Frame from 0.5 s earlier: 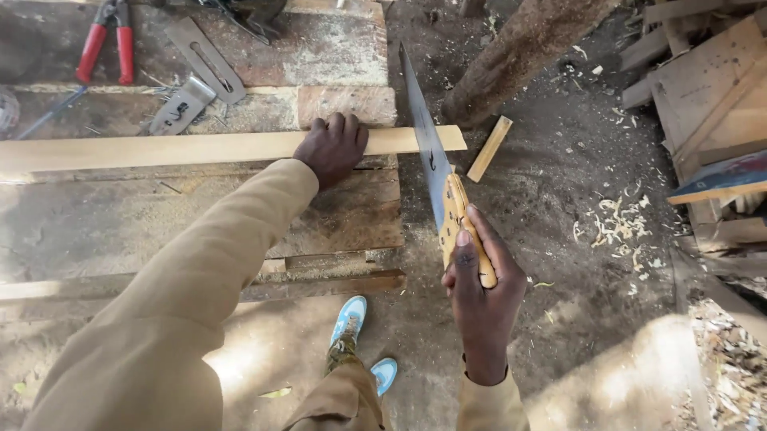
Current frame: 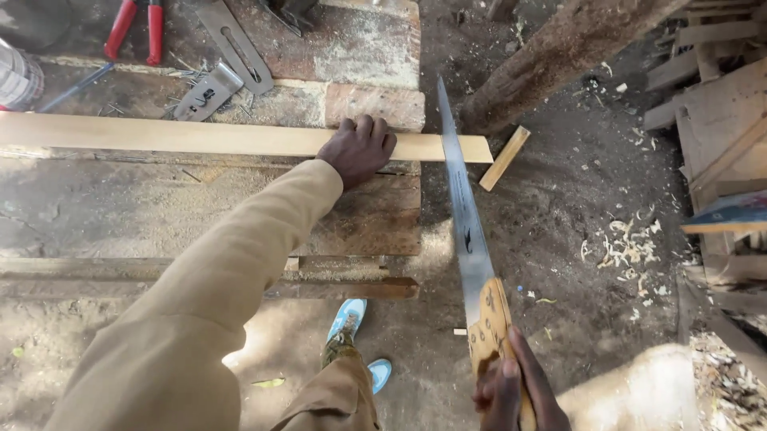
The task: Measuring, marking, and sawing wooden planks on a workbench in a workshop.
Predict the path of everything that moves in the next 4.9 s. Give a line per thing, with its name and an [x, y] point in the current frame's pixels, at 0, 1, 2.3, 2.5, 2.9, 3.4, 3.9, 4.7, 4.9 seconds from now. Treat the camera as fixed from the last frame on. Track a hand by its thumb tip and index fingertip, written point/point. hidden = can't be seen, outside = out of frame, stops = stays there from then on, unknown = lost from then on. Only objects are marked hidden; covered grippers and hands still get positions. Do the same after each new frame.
hand saw with wooden handle: [475, 266] [457, 293] [466, 204] [465, 225] [454, 211] [454, 228] [451, 218] [456, 136] [457, 199]
long pale wooden plank: [246, 140] [252, 139] [262, 142] [258, 144] [249, 144] [260, 144] [248, 134] [262, 142] [262, 138]
left hand: [378, 135]/[379, 130] [379, 143]/[381, 131] [377, 163]/[394, 106] [378, 167]/[392, 110] [374, 166]/[388, 107] [378, 164]/[388, 108] stops
right hand: [509, 355]/[509, 321] [494, 384]/[483, 368] [491, 281]/[493, 257] [492, 308]/[496, 283] [482, 290]/[485, 266] [477, 308]/[483, 283] [471, 298]/[479, 274] [474, 189]/[479, 169] [479, 283]/[481, 260]

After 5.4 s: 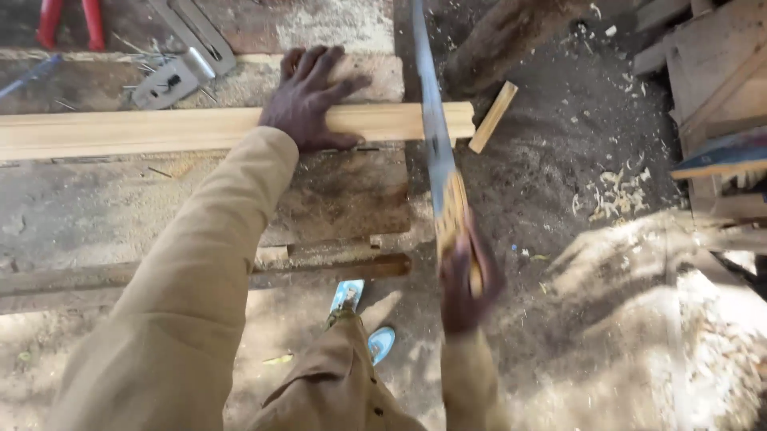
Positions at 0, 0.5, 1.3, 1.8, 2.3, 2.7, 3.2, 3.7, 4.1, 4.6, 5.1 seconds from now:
hand saw with wooden handle: [441, 158] [446, 143] [448, 232] [447, 225] [442, 238] [441, 215] [451, 229] [460, 206] [446, 189] [458, 205] [457, 221]
long pale wooden plank: [236, 128] [244, 123] [242, 135] [273, 127] [268, 132] [275, 134] [259, 134] [238, 134] [225, 132] [230, 123] [229, 134]
right hand: [463, 245]/[465, 225] [469, 235]/[473, 214] [467, 328]/[472, 307] [460, 320]/[467, 313] [455, 334]/[461, 329] [450, 315]/[453, 309] [471, 335]/[472, 315] [498, 285]/[497, 259] [494, 262]/[493, 232] [505, 287]/[503, 258] [491, 296]/[491, 267]

